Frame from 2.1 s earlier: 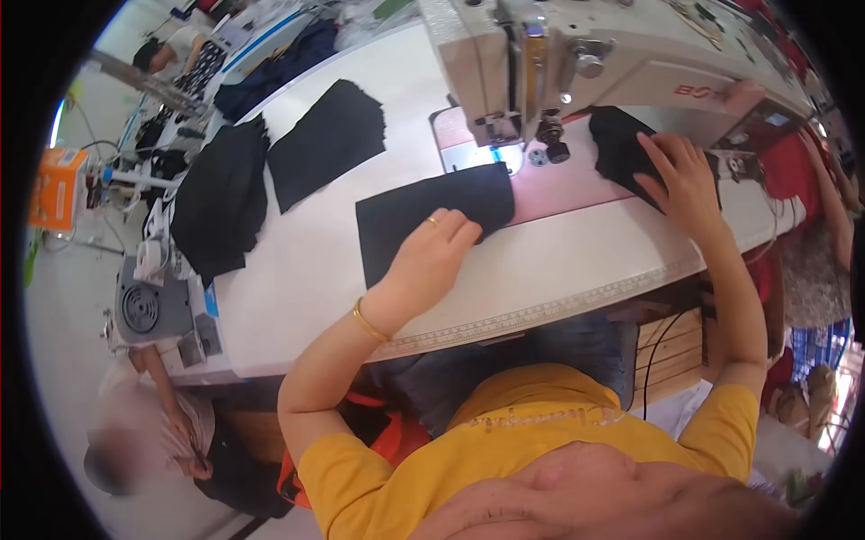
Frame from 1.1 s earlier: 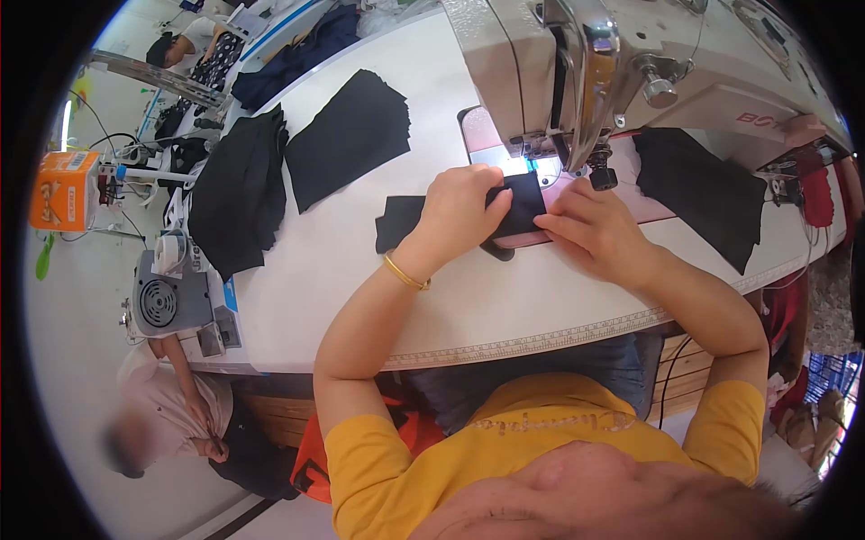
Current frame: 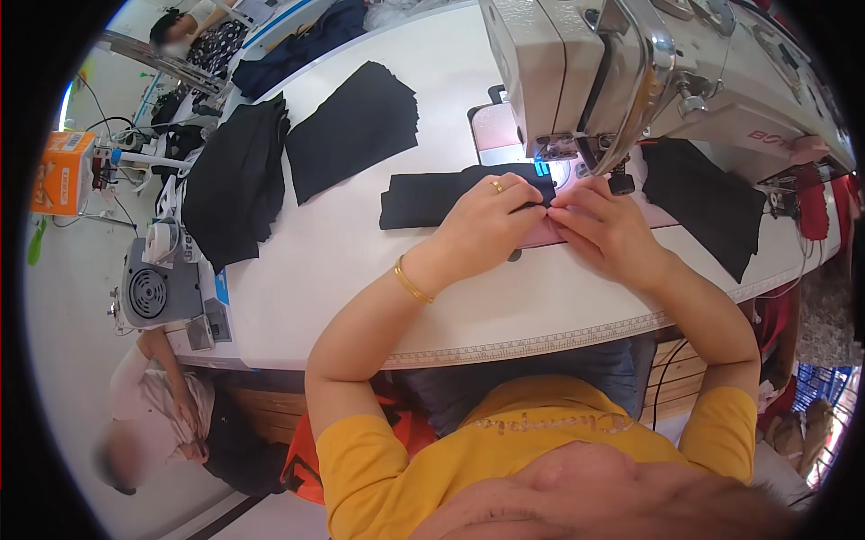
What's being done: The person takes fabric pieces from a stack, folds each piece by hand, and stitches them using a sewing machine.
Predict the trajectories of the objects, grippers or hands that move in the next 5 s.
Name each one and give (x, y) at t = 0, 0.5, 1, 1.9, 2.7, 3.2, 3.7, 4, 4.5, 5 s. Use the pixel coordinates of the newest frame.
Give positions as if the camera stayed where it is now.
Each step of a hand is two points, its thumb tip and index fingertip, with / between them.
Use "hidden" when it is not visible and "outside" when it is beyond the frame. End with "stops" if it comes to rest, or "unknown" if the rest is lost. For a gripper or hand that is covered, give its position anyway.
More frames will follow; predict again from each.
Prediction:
black fabric piece: (462, 196) (447, 171) (456, 198) (482, 215) (465, 212) (467, 205) (464, 200) (449, 183) (461, 180) (729, 230)
black fabric piece: hidden hidden hidden hidden hidden hidden hidden (346, 137) (340, 133) (386, 169)
left hand: (526, 220)/(540, 214) (517, 181)/(532, 170) (488, 177)/(488, 165) (538, 207)/(546, 199) (523, 207)/(526, 195) (527, 203)/(526, 191) (524, 220)/(535, 215) (516, 186)/(528, 175) (380, 148)/(373, 141) (423, 176)/(428, 159)
right hand: (567, 232)/(557, 213) (570, 223)/(560, 199) (568, 236)/(562, 200) (592, 204)/(582, 187) (574, 228)/(558, 211) (571, 224)/(555, 208) (573, 224)/(558, 210) (578, 223)/(562, 207) (431, 208)/(417, 191) (728, 216)/(727, 185)

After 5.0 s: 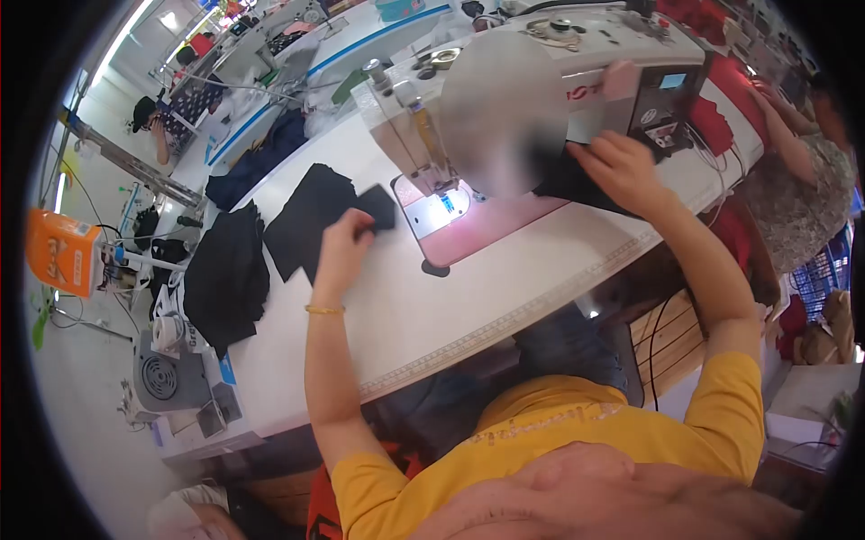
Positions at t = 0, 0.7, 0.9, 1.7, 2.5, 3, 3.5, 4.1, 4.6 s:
black fabric piece: (338, 234) (403, 272) (400, 258) (403, 245) (383, 221) (414, 275) (398, 255) (411, 255) (410, 255)
left hand: (367, 237)/(368, 223) (437, 248)/(429, 248) (438, 231)/(428, 235) (441, 218)/(427, 221) (395, 232)/(408, 220) (397, 292)/(409, 268) (396, 269)/(384, 256) (443, 230)/(440, 221) (445, 223)/(436, 216)
right hand: (593, 170)/(573, 147) (477, 283)/(443, 264) (474, 256)/(453, 247) (468, 233)/(460, 225) (478, 281)/(457, 273) (570, 302)/(527, 343) (581, 314)/(546, 347) (496, 224)/(484, 218) (491, 236)/(475, 226)

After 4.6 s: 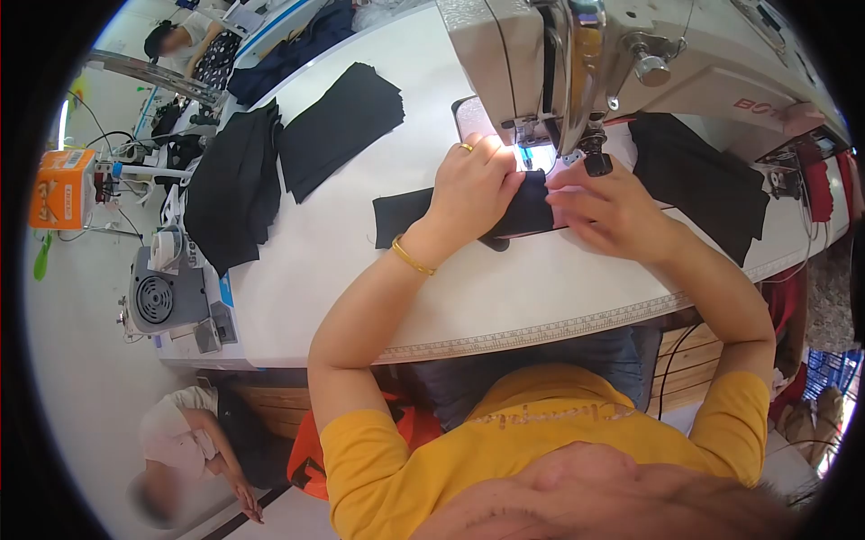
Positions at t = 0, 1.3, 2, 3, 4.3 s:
black fabric piece: (464, 212) (433, 168) (575, 259) (700, 186) (700, 186)
black fabric piece: hidden (327, 136) (336, 124) (461, 225) (459, 196)
left hand: (517, 178)/(509, 168) (477, 177)/(494, 165) (345, 127)/(334, 117) (526, 217)/(527, 201) (501, 178)/(506, 170)
right hand: (573, 217)/(559, 201) (580, 216)/(554, 200) (572, 277)/(561, 259) (547, 253)/(528, 189) (549, 225)/(536, 200)

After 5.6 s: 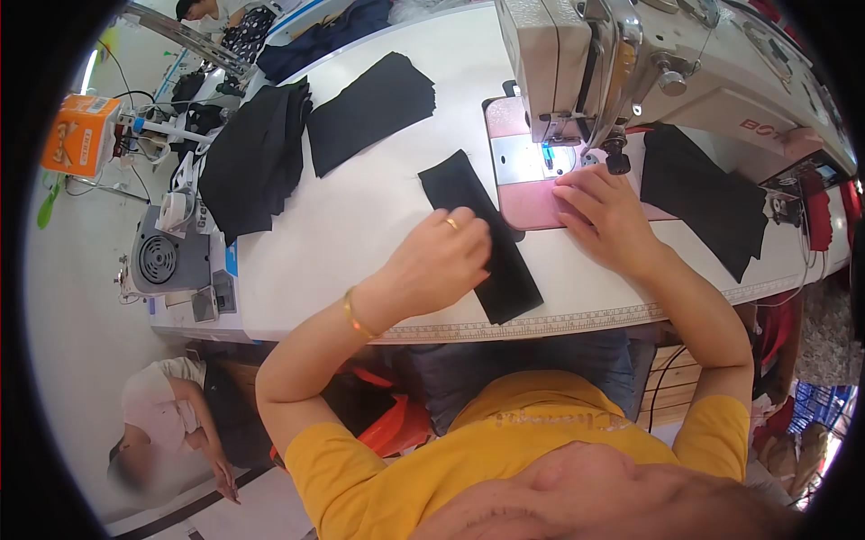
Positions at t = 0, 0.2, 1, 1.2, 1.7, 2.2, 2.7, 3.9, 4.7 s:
black fabric piece: (480, 238) (489, 227) (480, 190) (480, 192) (476, 190) (472, 183) (706, 202) stops
black fabric piece: hidden hidden hidden hidden hidden (367, 113) (367, 113) (469, 193) (478, 191)
left hand: (482, 277)/(478, 248) (511, 244)/(497, 219) (529, 203)/(531, 194) (526, 207)/(530, 200) (522, 197)/(544, 180) (518, 200)/(540, 191) (445, 131)/(442, 112) (506, 188)/(517, 184) (532, 166)/(517, 164)
right hand: (569, 216)/(561, 194) (580, 208)/(571, 188) (581, 208)/(569, 189) (581, 204)/(569, 185) (577, 213)/(559, 196) (576, 209)/(561, 192) (536, 220)/(512, 190) (558, 246)/(538, 199) (562, 219)/(556, 195)

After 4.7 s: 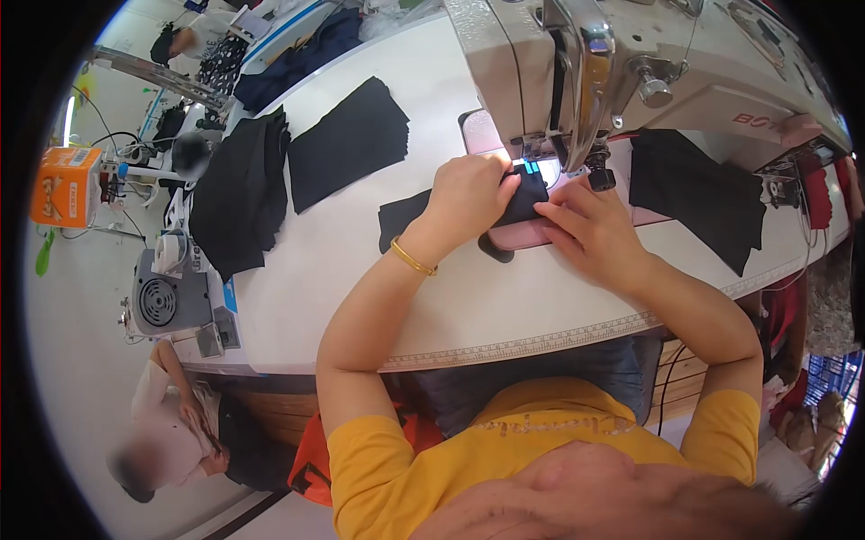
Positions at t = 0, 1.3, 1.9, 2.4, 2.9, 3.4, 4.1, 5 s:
black fabric piece: (462, 211) (448, 170) (476, 266) (450, 204) (461, 213) (462, 213) (458, 206) (437, 184)
left hand: (515, 180)/(500, 179) (419, 187)/(441, 175) (492, 268)/(487, 253) (503, 211)/(503, 193) (516, 224)/(513, 217) (520, 233)/(518, 228) (517, 217)/(530, 208) (388, 152)/(381, 134)
right hand: (551, 232)/(542, 210) (556, 229)/(547, 205) (566, 223)/(556, 203) (568, 210)/(552, 189) (562, 220)/(552, 205) (564, 218)/(552, 202) (565, 227)/(546, 210) (489, 228)/(459, 202)

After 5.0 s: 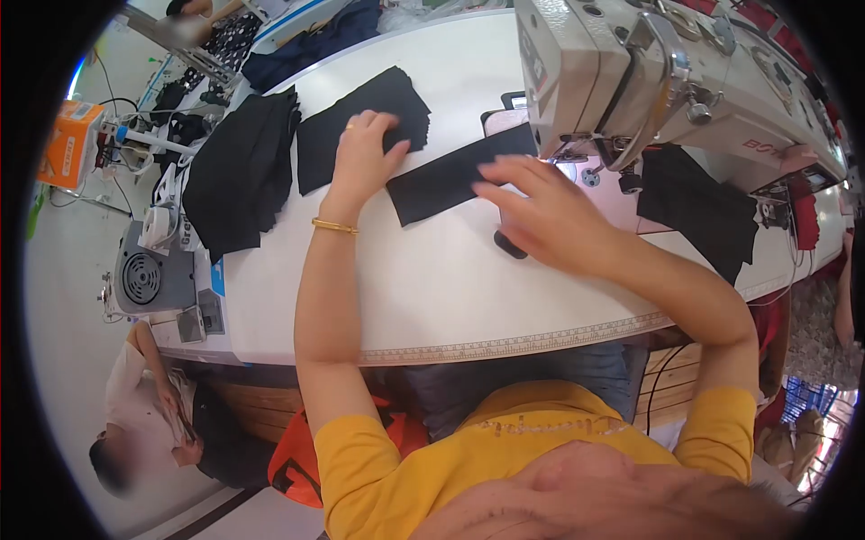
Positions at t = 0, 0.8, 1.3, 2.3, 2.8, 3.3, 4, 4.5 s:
black fabric piece: (462, 175) (705, 213) stops
black fabric piece: (362, 130) (482, 217) (487, 223) (485, 205) (489, 193) (471, 167) (516, 276) (492, 213)
left hand: (408, 140)/(404, 121) (493, 255)/(513, 246) (477, 225)/(502, 214) (519, 186)/(519, 183) (531, 191)/(529, 185) (495, 177)/(514, 172) (489, 311)/(505, 281) (518, 219)/(518, 198)
right hand: (509, 224)/(485, 194) (629, 251)/(624, 212) (562, 250)/(540, 215) (566, 241)/(560, 224) (569, 237)/(562, 219) (573, 227)/(566, 204) (574, 227)/(570, 211) (591, 208)/(582, 194)

